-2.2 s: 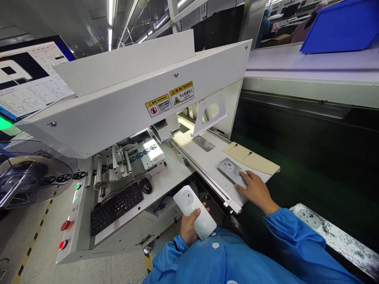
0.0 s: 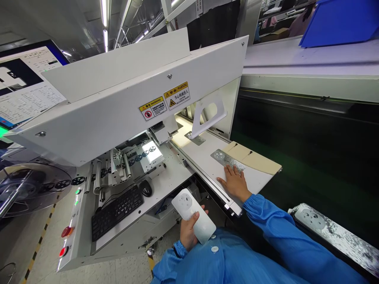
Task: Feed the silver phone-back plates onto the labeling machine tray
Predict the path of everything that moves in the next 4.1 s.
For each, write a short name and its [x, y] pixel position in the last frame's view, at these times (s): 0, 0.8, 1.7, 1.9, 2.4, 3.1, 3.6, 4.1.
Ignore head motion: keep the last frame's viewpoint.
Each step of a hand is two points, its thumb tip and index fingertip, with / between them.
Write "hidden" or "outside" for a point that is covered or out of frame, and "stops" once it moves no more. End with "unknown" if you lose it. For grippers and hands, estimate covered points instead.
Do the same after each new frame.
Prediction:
silver phone-back plate: [228, 163] [212, 163] stops
right hand: [218, 176]/[225, 167] [208, 216]/[206, 203] [213, 210]/[208, 209] [214, 210]/[208, 207] [210, 218]/[206, 206] stops

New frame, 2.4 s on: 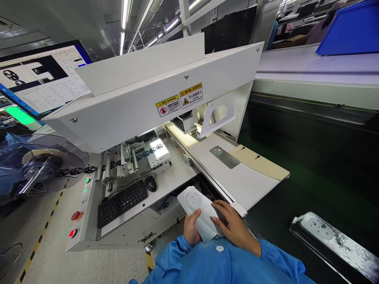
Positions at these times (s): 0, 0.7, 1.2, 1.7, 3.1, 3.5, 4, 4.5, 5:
silver phone-back plate: [204, 211] [205, 212] [205, 212] [206, 211] [206, 212] [206, 212] [208, 213] [209, 208] [209, 205]

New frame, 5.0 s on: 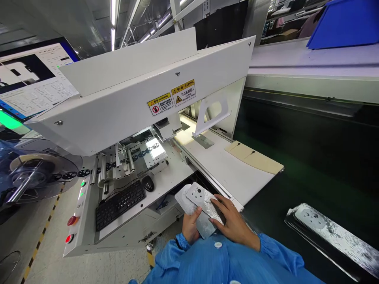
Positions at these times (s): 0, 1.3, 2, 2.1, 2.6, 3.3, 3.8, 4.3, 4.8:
silver phone-back plate: [205, 203] [235, 158] [236, 158] [235, 156] [231, 154] [220, 151] stops
left hand: [200, 206]/[197, 195] [200, 204]/[199, 197] [201, 205]/[200, 197] [201, 205]/[200, 197] [199, 205]/[199, 198] [198, 203]/[198, 196] [197, 204]/[198, 197] [196, 206]/[199, 201] [197, 207]/[197, 206]
right hand: [211, 217]/[210, 199] [220, 179]/[226, 169] [218, 174]/[226, 166] [217, 173]/[225, 164] [215, 171]/[223, 163] [216, 180]/[220, 172] [210, 206]/[205, 200] [210, 209]/[205, 202] [211, 210]/[206, 202]

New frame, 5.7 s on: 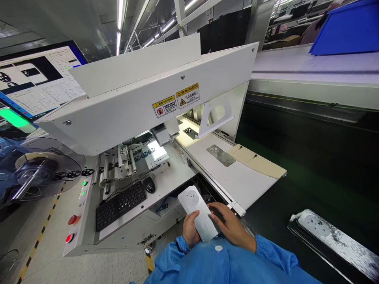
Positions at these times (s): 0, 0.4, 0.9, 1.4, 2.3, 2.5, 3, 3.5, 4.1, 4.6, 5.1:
silver phone-back plate: hidden hidden hidden hidden [204, 210] [204, 211] [209, 208] [216, 192] [240, 174] [237, 168] [234, 165]
left hand: [199, 209]/[199, 208] [199, 209]/[199, 205] [198, 209]/[199, 204] [199, 209]/[202, 205] [200, 208]/[200, 201] [200, 209]/[197, 199] [202, 209]/[199, 200] stops
right hand: [212, 213]/[208, 205] [211, 213]/[207, 204] [211, 214]/[207, 204] [212, 214]/[208, 205] [213, 213]/[210, 203] [209, 217]/[213, 219] [217, 210]/[216, 199] [219, 205]/[220, 189] [230, 187]/[232, 178] [224, 181]/[227, 172] [221, 177]/[225, 168]

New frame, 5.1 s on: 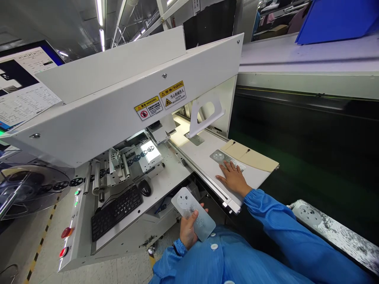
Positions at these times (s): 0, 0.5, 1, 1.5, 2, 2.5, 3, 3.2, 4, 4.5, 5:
silver phone-back plate: [227, 163] [224, 159] [223, 158] [208, 158] stops
right hand: [216, 175]/[219, 165] [215, 173]/[219, 163] [215, 173]/[220, 164] [204, 205]/[202, 198] [202, 214]/[206, 217] [207, 210]/[206, 207] [209, 208]/[208, 201] [208, 209]/[206, 201] [203, 222]/[202, 202] stops

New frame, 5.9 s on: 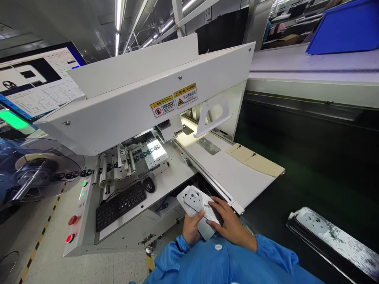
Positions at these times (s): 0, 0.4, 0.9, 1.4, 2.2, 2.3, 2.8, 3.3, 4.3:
silver phone-back plate: [203, 207] [203, 207] [203, 207] [232, 172] [233, 168] [233, 168] [229, 163] [229, 163] [225, 159]
right hand: [208, 219]/[207, 202] [208, 219]/[207, 202] [209, 219]/[208, 202] [233, 181]/[236, 172] [227, 179]/[229, 171] [225, 181]/[227, 172] [222, 177]/[223, 168] [231, 173]/[224, 167] [229, 168]/[223, 165]

